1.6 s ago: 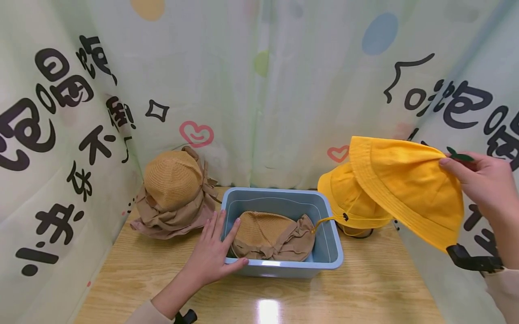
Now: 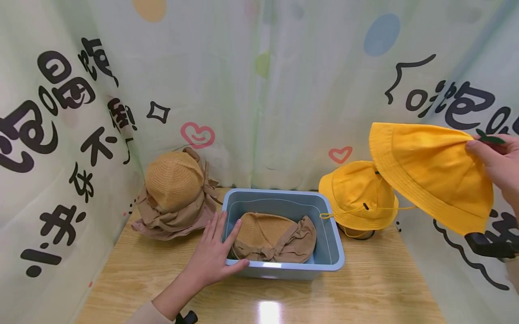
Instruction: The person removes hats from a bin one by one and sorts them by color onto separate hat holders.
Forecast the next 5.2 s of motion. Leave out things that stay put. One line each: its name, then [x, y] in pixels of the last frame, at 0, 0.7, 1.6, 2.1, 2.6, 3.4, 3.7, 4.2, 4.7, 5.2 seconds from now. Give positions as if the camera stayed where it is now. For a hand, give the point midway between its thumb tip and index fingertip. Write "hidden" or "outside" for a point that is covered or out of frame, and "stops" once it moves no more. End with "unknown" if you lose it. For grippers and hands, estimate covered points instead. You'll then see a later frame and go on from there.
yellow bucket hat with green sprout: [436, 172] [421, 176] [395, 170] [389, 171] [382, 168] [364, 182] [368, 165] [359, 187] stops
right hand: [472, 141] [451, 148] [412, 147] [406, 148] [397, 147] [382, 155] [389, 144] [374, 164] [389, 174] [380, 177]

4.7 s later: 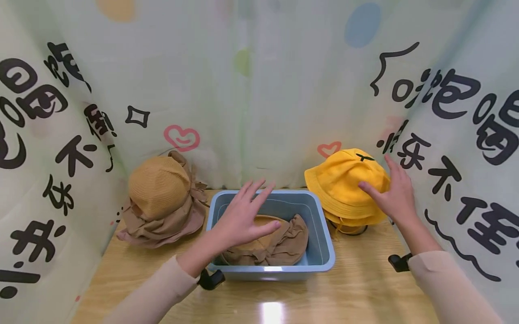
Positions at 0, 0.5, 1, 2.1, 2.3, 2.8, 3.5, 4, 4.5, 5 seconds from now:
left hand: [284, 202] [330, 172] [345, 173] [354, 183] [356, 183] [359, 182] [356, 188] stops
right hand: [377, 168] [369, 172] [372, 169] [373, 172] [376, 173] [374, 175] [369, 177] [373, 177] [372, 179] [370, 180]

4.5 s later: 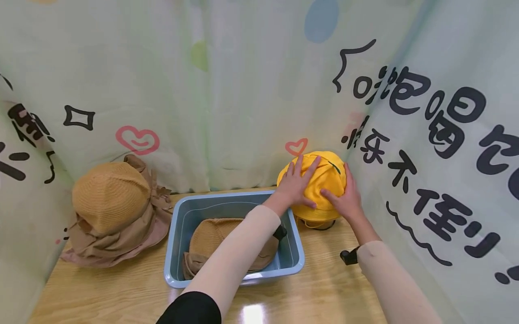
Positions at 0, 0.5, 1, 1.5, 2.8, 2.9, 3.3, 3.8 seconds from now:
tan straw hat with brown fabric brim: [221, 238] [221, 238] [221, 238] [221, 238] [221, 238] [221, 238] [221, 238] [233, 246]
left hand: [325, 182] [323, 181] [323, 181] [311, 179] [246, 210] [245, 211] [236, 214] [228, 216]
right hand: [339, 175] [337, 176] [336, 178] [337, 183] [285, 233] stops

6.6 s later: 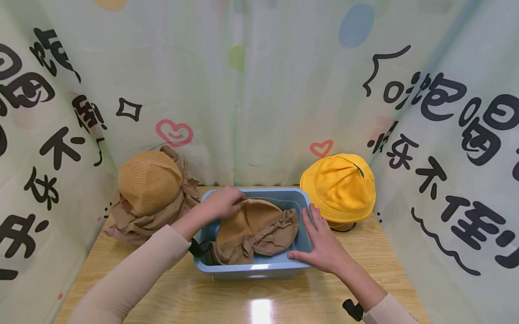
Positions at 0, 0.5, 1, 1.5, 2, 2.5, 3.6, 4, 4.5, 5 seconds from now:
tan straw hat with brown fabric brim: [253, 229] [250, 215] [246, 195] [236, 183] [214, 168] [197, 168] [199, 178] [207, 182] [212, 184] [220, 190]
left hand: [252, 202] [256, 183] [251, 162] [243, 148] [216, 131] [198, 129] [211, 138] [214, 140] [217, 141] [224, 144]

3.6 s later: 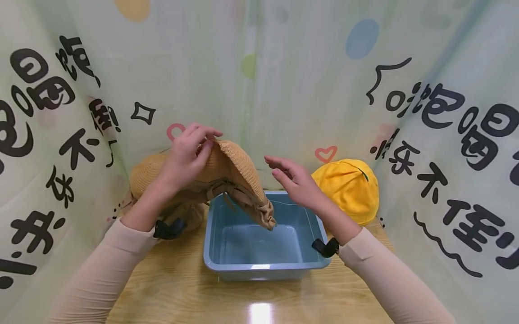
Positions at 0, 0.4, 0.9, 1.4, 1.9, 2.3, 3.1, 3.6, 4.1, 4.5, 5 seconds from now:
tan straw hat with brown fabric brim: [216, 177] [223, 181] [227, 183] [234, 189] [235, 191] [239, 187] [243, 196] [241, 196] [238, 194] [237, 192] [256, 195]
left hand: [225, 140] [229, 142] [231, 143] [238, 146] [240, 147] [244, 162] [260, 173] [245, 168] [235, 163] [225, 161] [234, 177]
right hand: [275, 165] [261, 160] [255, 160] [254, 164] [257, 168] [266, 165] [262, 177] [263, 173] [269, 169] [273, 167] [275, 161]

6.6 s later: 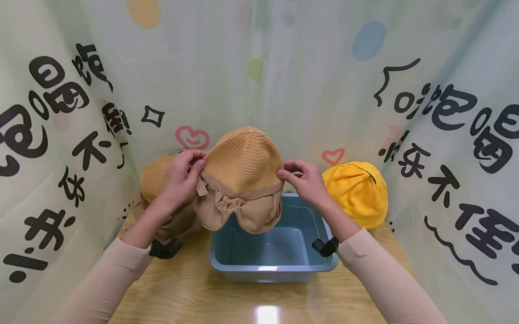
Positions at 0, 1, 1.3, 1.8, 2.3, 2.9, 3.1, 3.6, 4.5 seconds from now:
tan straw hat with brown fabric brim: [241, 180] [205, 163] [196, 162] [182, 162] [171, 166] [170, 172] [169, 173] [169, 177] [168, 185]
left hand: [215, 159] [178, 142] [166, 141] [153, 140] [143, 142] [141, 147] [140, 150] [141, 154] [143, 164]
right hand: [284, 171] [251, 152] [242, 152] [229, 152] [219, 158] [215, 164] [213, 166] [211, 168] [206, 176]

